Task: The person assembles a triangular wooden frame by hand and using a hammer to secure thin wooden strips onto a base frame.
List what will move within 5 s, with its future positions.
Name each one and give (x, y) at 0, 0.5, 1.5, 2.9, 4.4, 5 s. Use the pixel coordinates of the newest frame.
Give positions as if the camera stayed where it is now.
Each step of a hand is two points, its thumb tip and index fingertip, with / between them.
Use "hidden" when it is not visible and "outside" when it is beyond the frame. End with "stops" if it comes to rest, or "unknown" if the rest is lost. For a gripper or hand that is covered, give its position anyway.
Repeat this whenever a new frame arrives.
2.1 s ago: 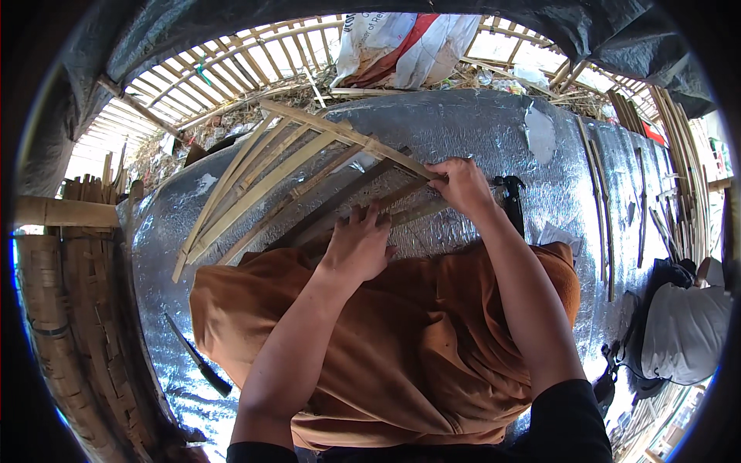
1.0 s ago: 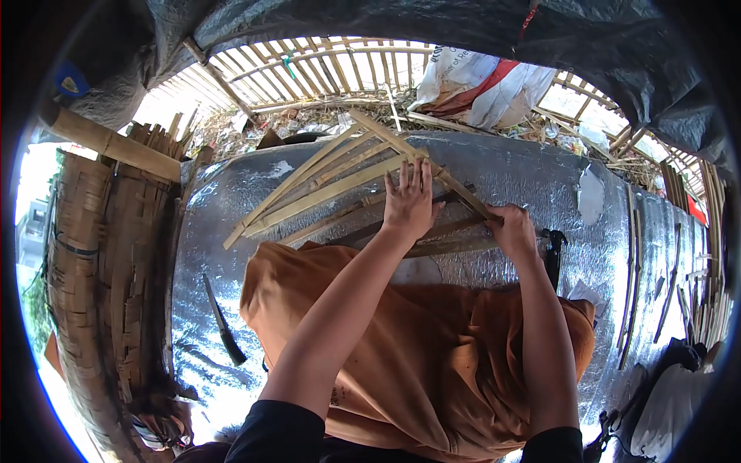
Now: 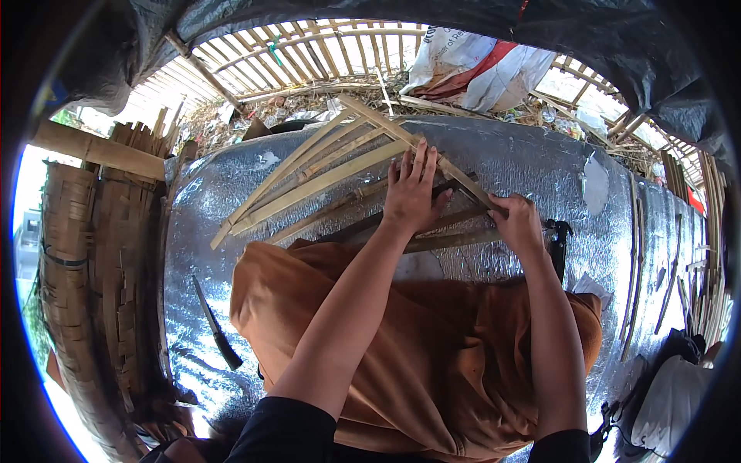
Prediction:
black claw hammer: (559, 247) (559, 247) (559, 247) (559, 247) (559, 247) (573, 252)
left hand: (448, 191)/(431, 147) (442, 199)/(431, 148) (440, 196)/(429, 147) (435, 193)/(426, 145) (433, 190)/(428, 146) (433, 187)/(427, 145)
right hand: (493, 214)/(491, 196) (493, 213)/(492, 195) (506, 211)/(512, 191) (513, 241)/(516, 226) (592, 298)/(596, 297) (541, 270)/(557, 265)

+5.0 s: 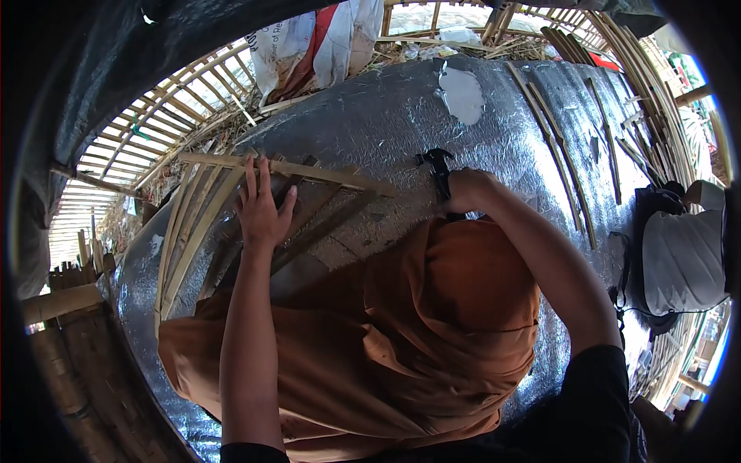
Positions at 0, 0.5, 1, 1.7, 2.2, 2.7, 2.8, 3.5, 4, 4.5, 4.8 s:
black claw hammer: (442, 179) (426, 172) (404, 183) (398, 179) (398, 183) (399, 187) (394, 184) (394, 185) (393, 180) (397, 180) (387, 178)
right hand: (442, 208)/(461, 193) (443, 189)/(450, 176) (443, 190)/(442, 165) (437, 191)/(435, 165) (437, 192)/(437, 170) (438, 193)/(437, 171) (439, 193)/(438, 170) (442, 190)/(439, 167) (442, 188)/(441, 163) (446, 188)/(444, 163) (439, 184)/(437, 160)

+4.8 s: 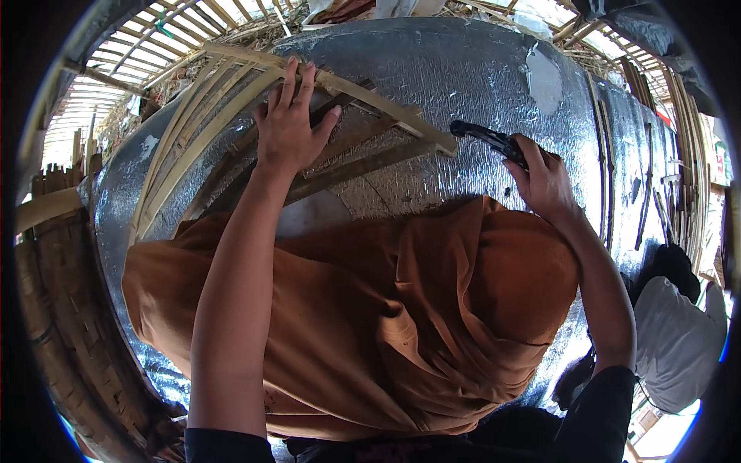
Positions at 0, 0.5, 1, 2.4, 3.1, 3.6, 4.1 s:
black claw hammer: (494, 139) (478, 136) (444, 121) stops
right hand: (503, 163)/(511, 137) (489, 155)/(496, 128) (461, 142)/(462, 115) (459, 145)/(459, 117) (462, 140)/(466, 114) (466, 144)/(465, 120) (462, 141)/(461, 115)

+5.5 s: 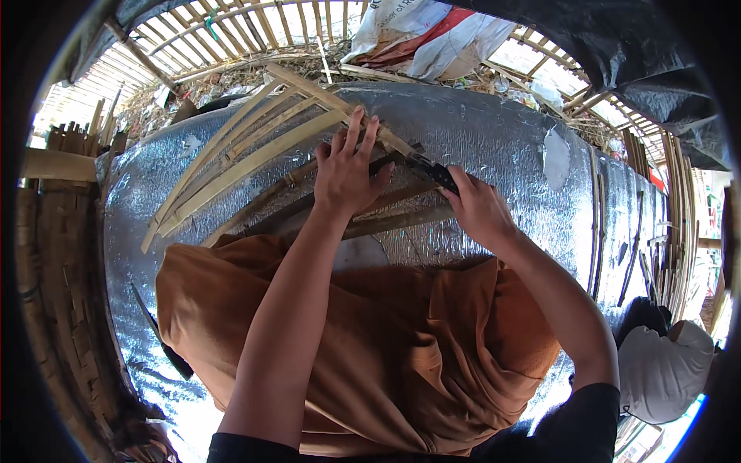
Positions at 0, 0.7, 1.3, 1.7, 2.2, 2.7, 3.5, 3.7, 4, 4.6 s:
black claw hammer: (434, 171) (449, 144) (445, 164) (447, 160) (461, 159) (435, 173) (452, 163) (454, 163) (456, 162) (461, 161)
right hand: (448, 192)/(452, 170) (441, 165)/(457, 160) (441, 184)/(457, 175) (441, 186)/(458, 175) (451, 180)/(466, 176) (436, 192)/(451, 183) (441, 179)/(457, 182) (447, 173)/(463, 176) stops

